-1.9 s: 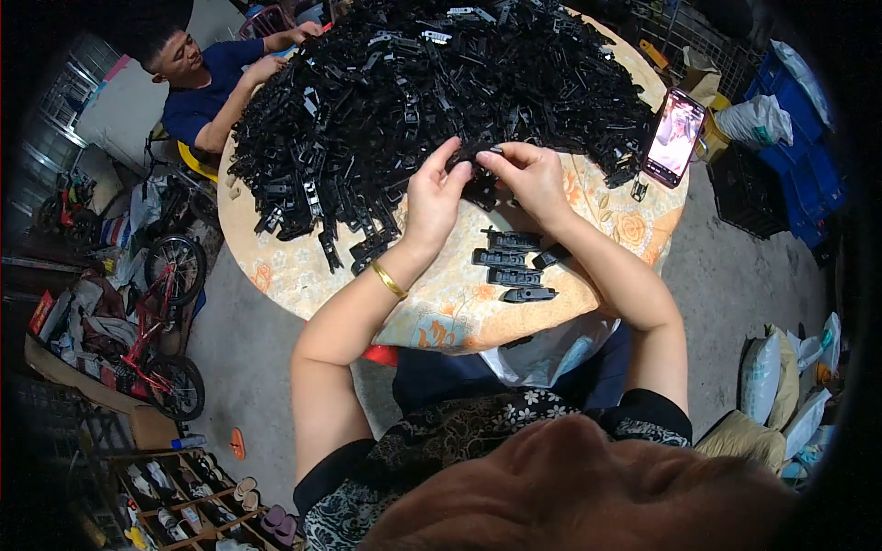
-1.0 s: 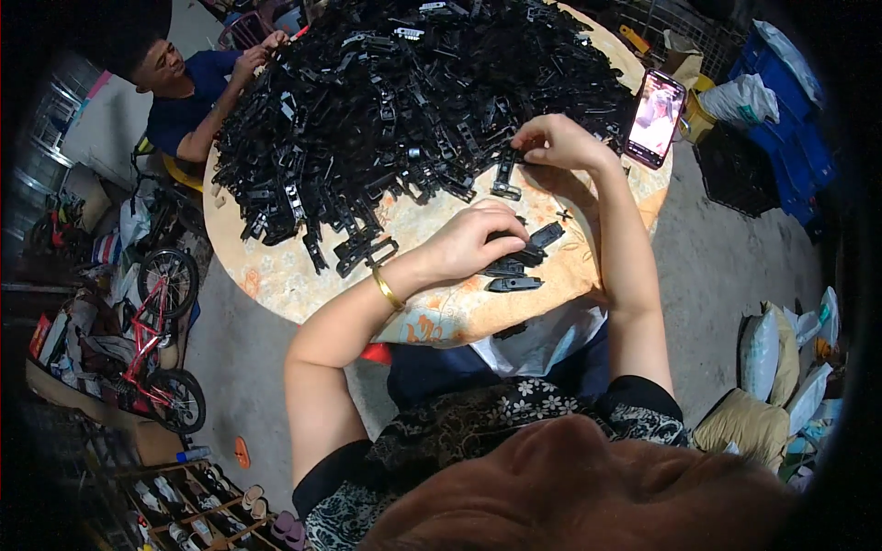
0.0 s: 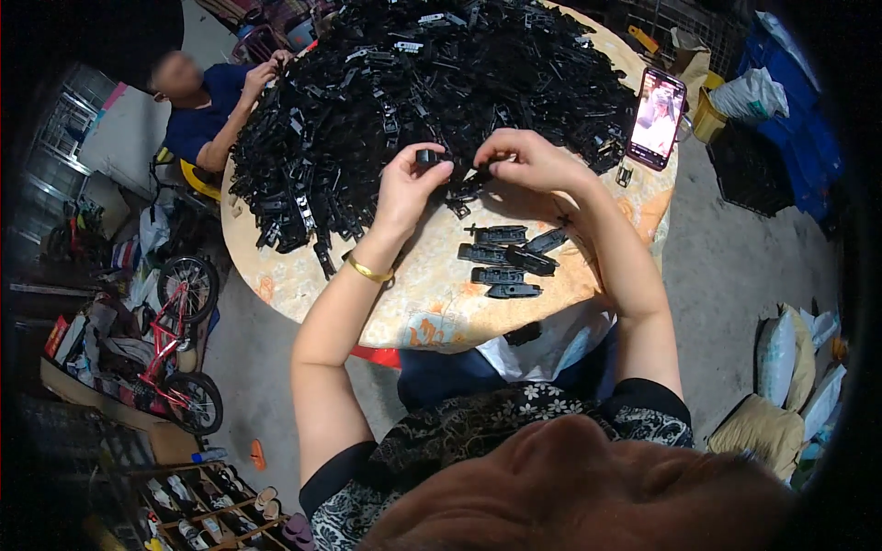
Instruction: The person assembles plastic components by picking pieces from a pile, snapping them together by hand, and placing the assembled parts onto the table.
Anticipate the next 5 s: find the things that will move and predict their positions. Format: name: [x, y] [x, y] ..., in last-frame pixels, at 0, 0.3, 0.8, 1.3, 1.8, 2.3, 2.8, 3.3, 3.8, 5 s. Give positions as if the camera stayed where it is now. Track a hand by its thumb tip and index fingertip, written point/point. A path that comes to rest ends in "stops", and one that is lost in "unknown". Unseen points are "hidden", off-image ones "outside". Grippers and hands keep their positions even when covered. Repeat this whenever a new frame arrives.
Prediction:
black plastic buckle body: [430, 160] [447, 169] [455, 170] [445, 149] [460, 165] [463, 172] [489, 202] [515, 237] stops
left hand: [449, 166]/[444, 151] [455, 174]/[451, 157] [450, 174]/[452, 153] [426, 151]/[424, 135] [436, 168]/[452, 159] [449, 174]/[446, 155] [485, 207]/[487, 181] [486, 205]/[485, 187] [457, 169]/[456, 156] [445, 171]/[452, 160]
right hand: [495, 167]/[476, 158] [471, 160]/[467, 154] [465, 166]/[465, 156] [464, 180]/[476, 156] [468, 174]/[464, 142] [462, 181]/[455, 159] [489, 120]/[474, 125] [483, 87]/[464, 79] [493, 137]/[483, 119] [474, 178]/[461, 164]

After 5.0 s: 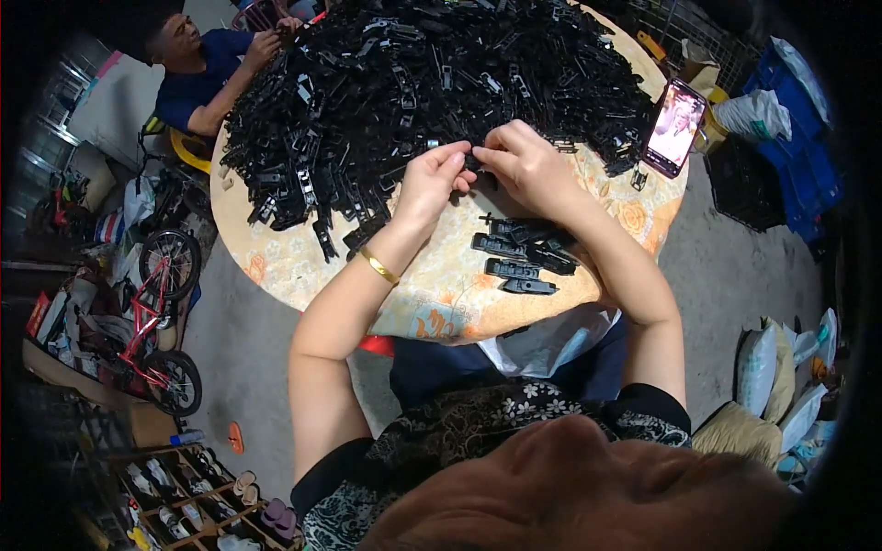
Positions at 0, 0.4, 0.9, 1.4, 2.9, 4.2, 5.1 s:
black plastic buckle body: [470, 161] [477, 153] [503, 196] [482, 165] [509, 182] [515, 225] [515, 225]
black plastic buckle body: hidden hidden hidden hidden hidden [453, 166] [474, 165]
left hand: [462, 154]/[469, 145] [471, 153]/[473, 129] [500, 192]/[503, 181] [467, 163]/[472, 149] [504, 187]/[509, 164] [461, 163]/[458, 152] [461, 154]/[472, 148]
right hand: [494, 165]/[483, 150] [491, 156]/[485, 138] [535, 155]/[535, 142] [506, 158]/[495, 145] [524, 136]/[518, 139] [511, 164]/[514, 154] [487, 172]/[482, 161]

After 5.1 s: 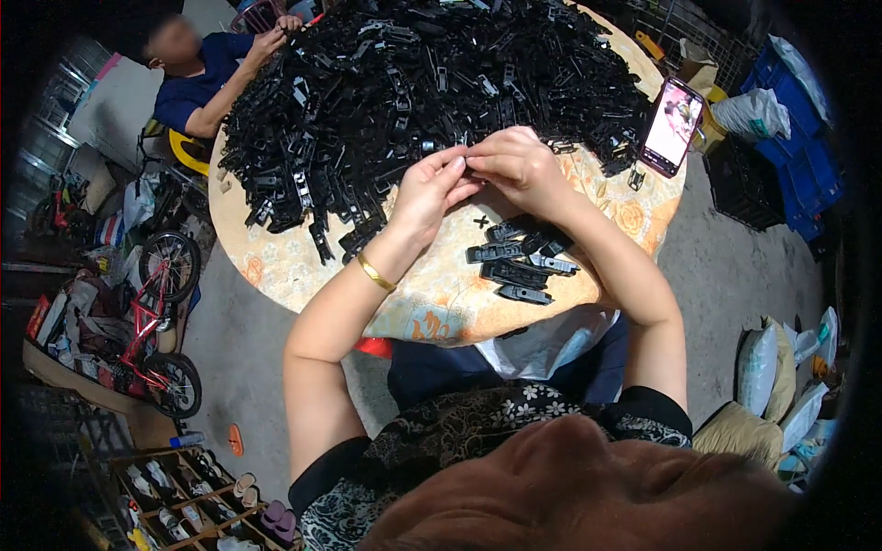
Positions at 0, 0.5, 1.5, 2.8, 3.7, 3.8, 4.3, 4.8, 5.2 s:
black plastic buckle body: [469, 167] [482, 173] [480, 166] [488, 171] [531, 247] stops
black plastic buckle body: hidden hidden hidden hidden [463, 149] [461, 155] [456, 168] [476, 164] [473, 162]
black plastic slotted clip: hidden hidden hidden hidden [552, 145] [557, 148] [487, 156] [485, 163] hidden
left hand: [456, 156]/[467, 149] [468, 163]/[477, 158] [468, 167]/[472, 148] [479, 171]/[481, 149] [471, 169]/[458, 134] [472, 167]/[456, 136] [462, 161]/[457, 153] [456, 153]/[472, 150] [462, 157]/[468, 140]
right hand: [482, 174]/[477, 163] [538, 145]/[538, 131] [495, 160]/[500, 153] [504, 149]/[506, 156] [570, 145]/[562, 133] [575, 150]/[566, 147] [495, 158]/[481, 129] [487, 168]/[485, 145] [482, 174]/[476, 148]

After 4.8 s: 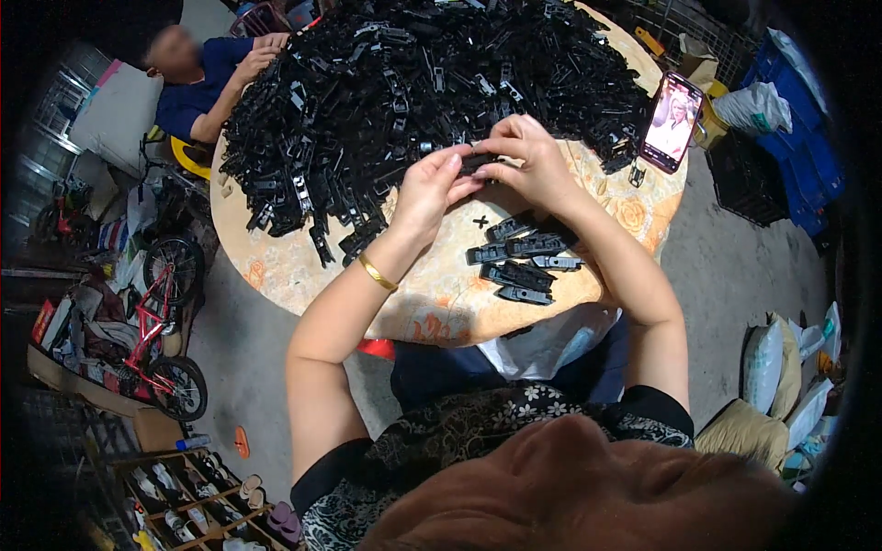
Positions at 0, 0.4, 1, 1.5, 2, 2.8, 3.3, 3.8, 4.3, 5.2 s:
black plastic buckle body: [474, 164] [471, 162] [490, 182] [494, 184] [484, 172] [472, 166] [485, 168] [522, 254] stops
black plastic slotted clip: hidden hidden hidden hidden hidden hidden hidden [528, 154] [509, 141] [483, 160]
left hand: [454, 153]/[471, 150] [460, 157]/[466, 141] [477, 172]/[484, 165] [478, 175]/[487, 169] [458, 163]/[472, 158] [466, 159]/[466, 143] [483, 168]/[487, 143] [520, 195]/[510, 173] [484, 159]/[482, 144] [465, 155]/[469, 146]
right hand: [485, 167]/[483, 145] [480, 174]/[474, 148] [510, 147]/[514, 134] [512, 148]/[507, 134] [506, 161]/[485, 153] [503, 141]/[485, 122] [510, 160]/[502, 162] [537, 169]/[536, 153] [515, 133]/[509, 113] [491, 172]/[483, 154]

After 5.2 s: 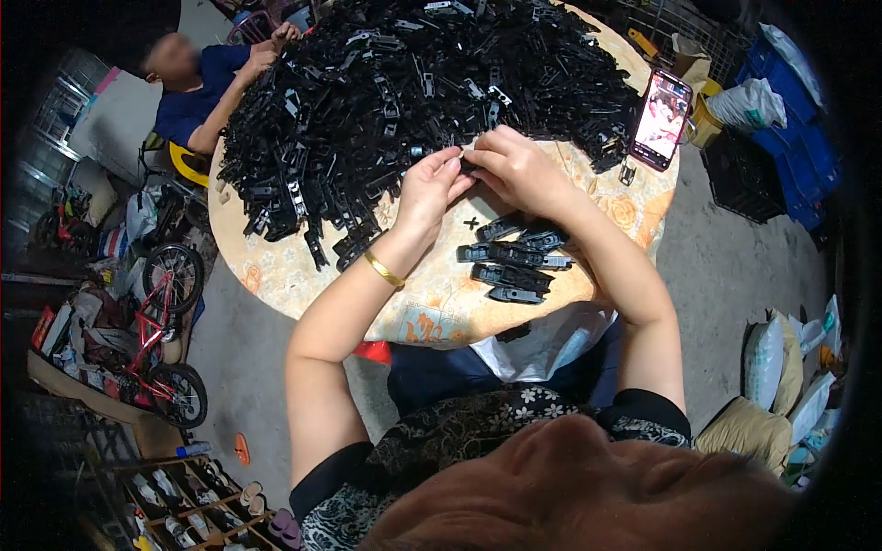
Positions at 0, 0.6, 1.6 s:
black plastic buckle body: [467, 164] [492, 166] [467, 158]
left hand: [455, 158]/[459, 150] [474, 167]/[480, 153] [449, 154]/[457, 144]
right hand: [481, 175]/[472, 156] [492, 130]/[487, 111] [515, 75]/[513, 52]

